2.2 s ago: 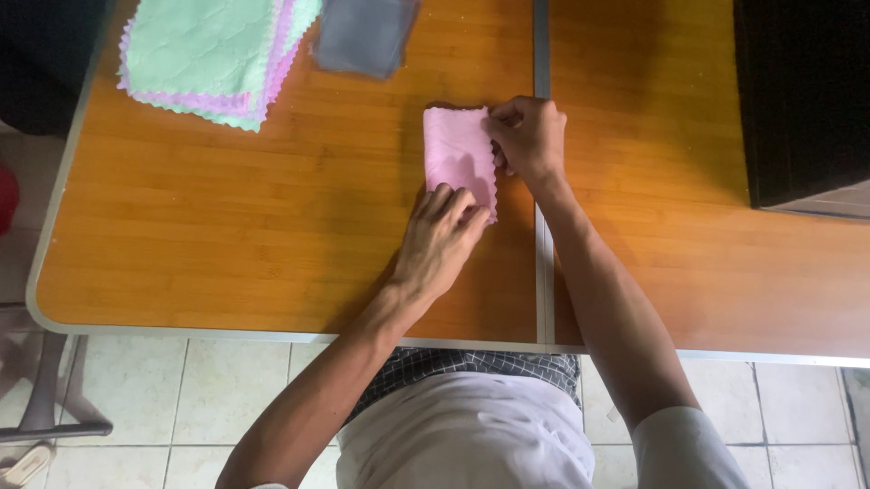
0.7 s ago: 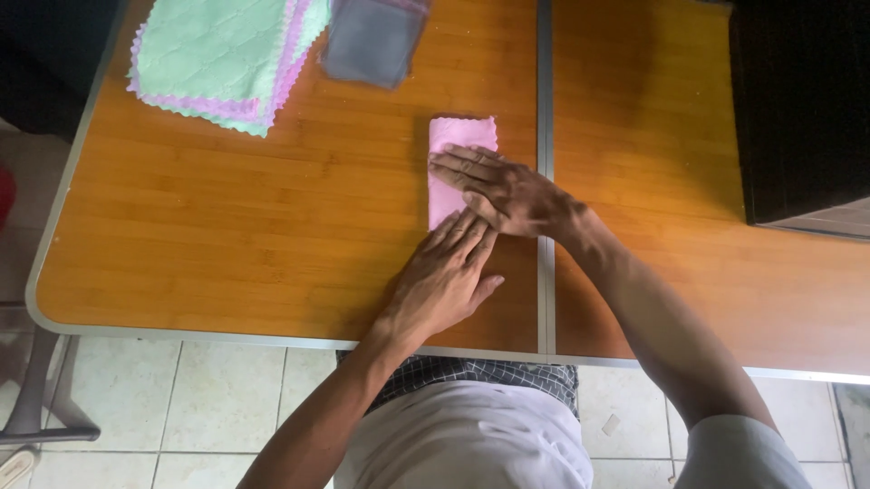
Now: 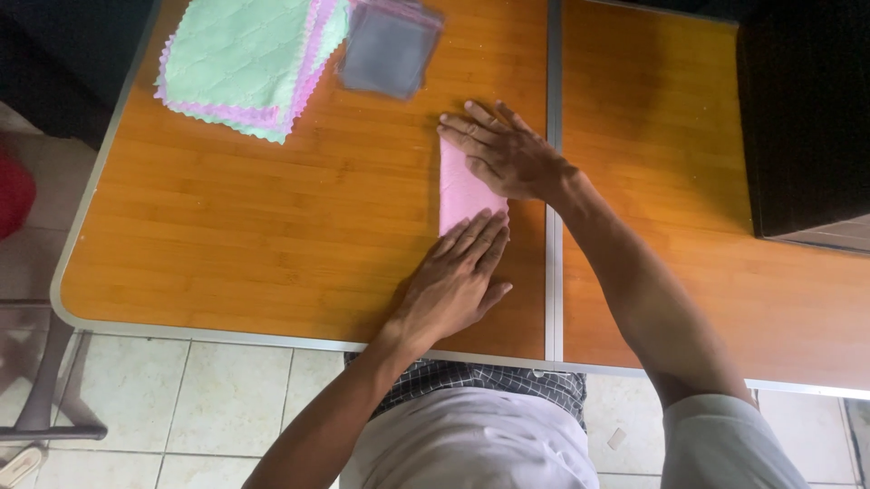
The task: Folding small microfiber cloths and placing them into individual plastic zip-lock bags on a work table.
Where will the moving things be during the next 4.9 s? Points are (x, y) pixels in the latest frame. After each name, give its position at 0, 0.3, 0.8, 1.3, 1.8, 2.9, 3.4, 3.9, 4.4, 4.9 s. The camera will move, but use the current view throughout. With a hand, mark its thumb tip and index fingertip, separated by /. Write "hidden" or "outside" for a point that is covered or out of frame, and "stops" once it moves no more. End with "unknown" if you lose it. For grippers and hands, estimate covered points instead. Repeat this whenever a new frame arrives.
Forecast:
pink microfiber cloth: (473, 183) (475, 182) (475, 186) (474, 188) (474, 189) (475, 185) (477, 185) (484, 183) (492, 180) (488, 199)
left hand: (512, 288)/(508, 231) (509, 257)/(511, 212) (467, 112)/(494, 120) (466, 113)/(489, 132) (477, 134)/(486, 153) (457, 135)/(456, 117) (470, 157)/(465, 133) (481, 149)/(478, 104) (472, 170)/(465, 164) (461, 177)/(478, 169)
right hand: (466, 161)/(440, 130) (473, 148)/(446, 119) (477, 198)/(456, 170) (475, 215)/(447, 184) (470, 279)/(437, 230) (516, 161)/(514, 148) (504, 159)/(512, 143) (515, 168)/(518, 151) (521, 165)/(521, 164) (514, 180)/(506, 165)

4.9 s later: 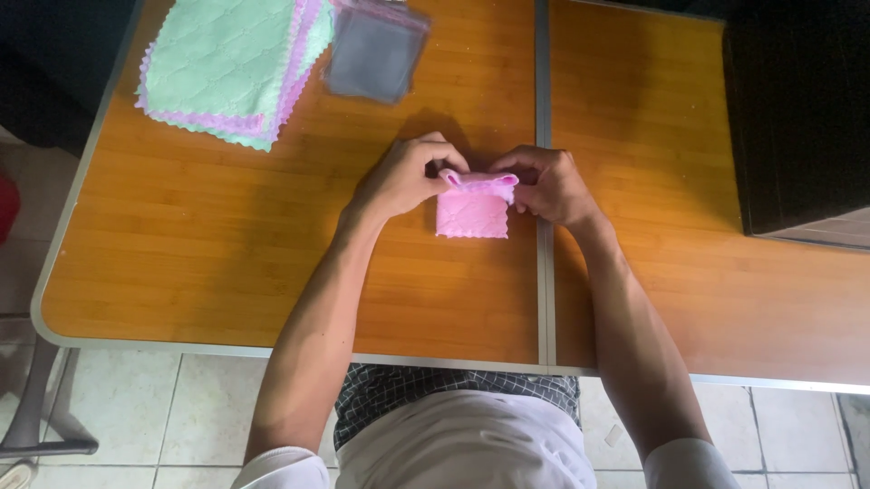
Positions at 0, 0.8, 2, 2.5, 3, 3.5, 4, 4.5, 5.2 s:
left hand: (446, 181)/(464, 173) (435, 195)/(469, 201) (450, 228)/(451, 201) (484, 160)/(482, 161) (470, 180)/(459, 141) (464, 188)/(453, 137) (476, 176)/(452, 136) (472, 177)/(451, 137) (537, 186)/(534, 146)
right hand: (501, 182)/(492, 168) (516, 190)/(487, 187) (500, 222)/(490, 199) (489, 228)/(489, 196) (501, 186)/(491, 179) (460, 168)/(457, 141) (469, 185)/(476, 156) (470, 228)/(492, 184) (481, 259)/(483, 203)

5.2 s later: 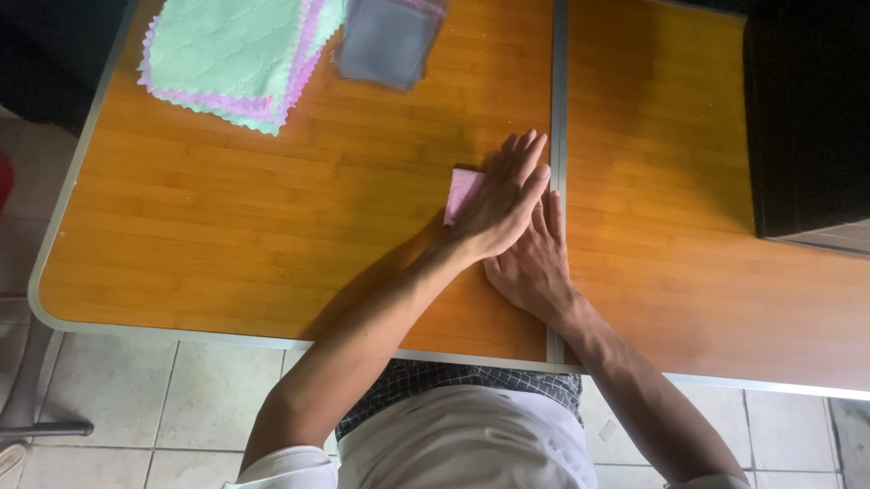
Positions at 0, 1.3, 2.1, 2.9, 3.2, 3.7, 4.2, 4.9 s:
pink microfiber cloth: (478, 200) (483, 203) (523, 177) (534, 192) (531, 193) (535, 204) (502, 211) (505, 213)
clear plastic bag: hidden hidden hidden (387, 41) (386, 40) (442, 79) (437, 98) (487, 138)
left hand: (549, 180)/(547, 139) (476, 196)/(473, 177) (508, 202)/(527, 196) (391, 76)/(378, 62) (381, 70)/(378, 72) (393, 63)/(413, 82) (428, 81)/(426, 97) (475, 128)/(469, 141)
right hand: (489, 253)/(492, 196) (492, 224)/(503, 180) (547, 180)/(524, 183) (535, 186)/(524, 182) (533, 188)/(521, 181) (534, 197)/(522, 184) (508, 202)/(528, 211) (522, 180)/(520, 152)

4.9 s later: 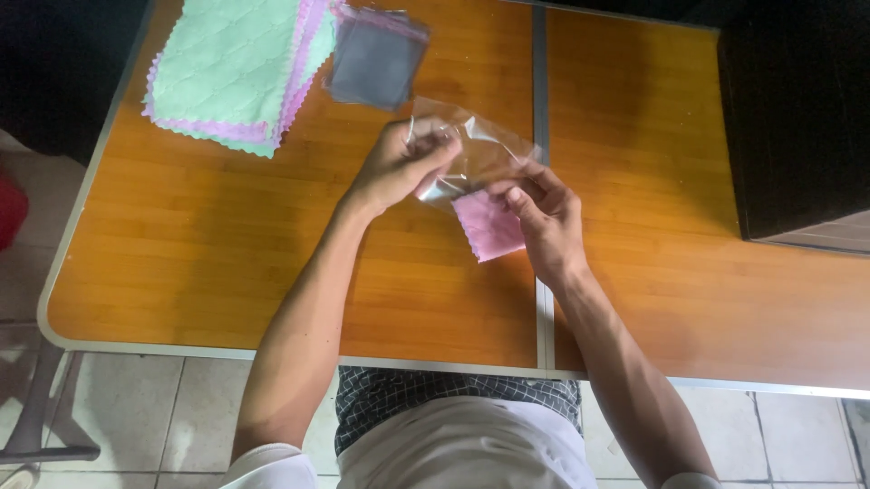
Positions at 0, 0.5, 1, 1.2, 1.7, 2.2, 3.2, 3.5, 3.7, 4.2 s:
clear plastic bag: (472, 153) (500, 139) (478, 120) (468, 132) (497, 115) (436, 152) (429, 132) (427, 132) stops
left hand: (459, 144)/(455, 156) (377, 114)/(467, 100) (458, 138)/(481, 85) (436, 122)/(453, 74) (420, 104)/(434, 100) (408, 104)/(418, 99) (419, 112)/(410, 73) (426, 112)/(416, 77) (415, 107)/(412, 80) (418, 122)/(420, 75)
right hand: (508, 191)/(505, 165) (537, 177)/(534, 181) (515, 149)/(513, 168) (496, 147)/(492, 181) (526, 143)/(529, 147) (473, 176)/(457, 180) (465, 206)/(453, 154) (496, 198)/(470, 149) (491, 204)/(466, 158) (470, 209)/(451, 159)

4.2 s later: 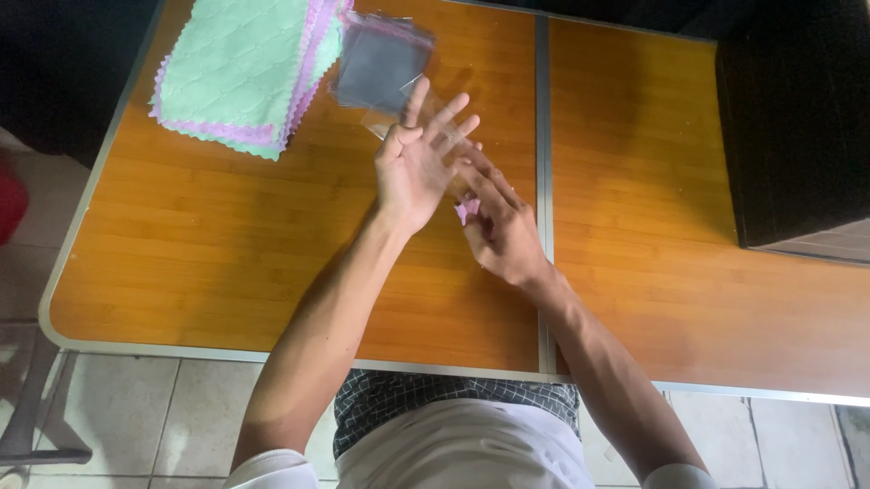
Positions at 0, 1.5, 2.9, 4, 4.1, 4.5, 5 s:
clear plastic bag: (427, 139) (424, 152) (436, 151) (412, 149) (405, 148) stops
left hand: (424, 128)/(426, 82) (402, 112)/(422, 85) (423, 118)/(435, 83) (395, 106)/(406, 81) (389, 103)/(397, 77) (388, 106)/(398, 78) (371, 99)/(378, 69)
right hand: (474, 213)/(456, 164) (455, 236)/(428, 179) (453, 231)/(427, 171) (464, 231)/(435, 179) (475, 221)/(451, 179) (450, 233)/(431, 191) (506, 195)/(520, 188)

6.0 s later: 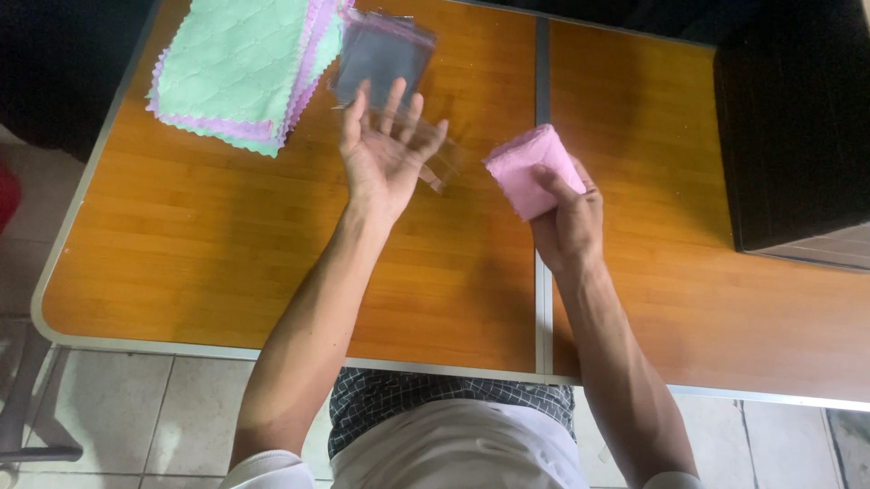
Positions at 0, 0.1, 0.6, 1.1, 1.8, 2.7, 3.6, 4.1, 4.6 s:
pink microfiber cloth: (534, 171) (527, 171) (476, 195) (463, 198) (451, 180) (454, 159) (437, 131) (436, 127) (490, 156)
clear plastic bag: (396, 143) (403, 144) (402, 142) (422, 148) (430, 152) (445, 139) (441, 145) (442, 140) (486, 171)
left hand: (362, 98)/(366, 81) (371, 100)/(377, 88) (367, 103)/(381, 88) (332, 124)/(386, 93) (376, 109)/(415, 85) (411, 119)/(449, 93) (421, 119)/(469, 99) (427, 131)/(463, 103) (490, 159)/(488, 150)
right hand: (535, 171)/(540, 148) (528, 173)/(535, 154) (476, 196)/(457, 180) (480, 207)/(464, 188) (438, 229)/(437, 174) (444, 223)/(434, 159) (449, 222)/(439, 160) (526, 190)/(505, 167) (506, 167)/(504, 166)

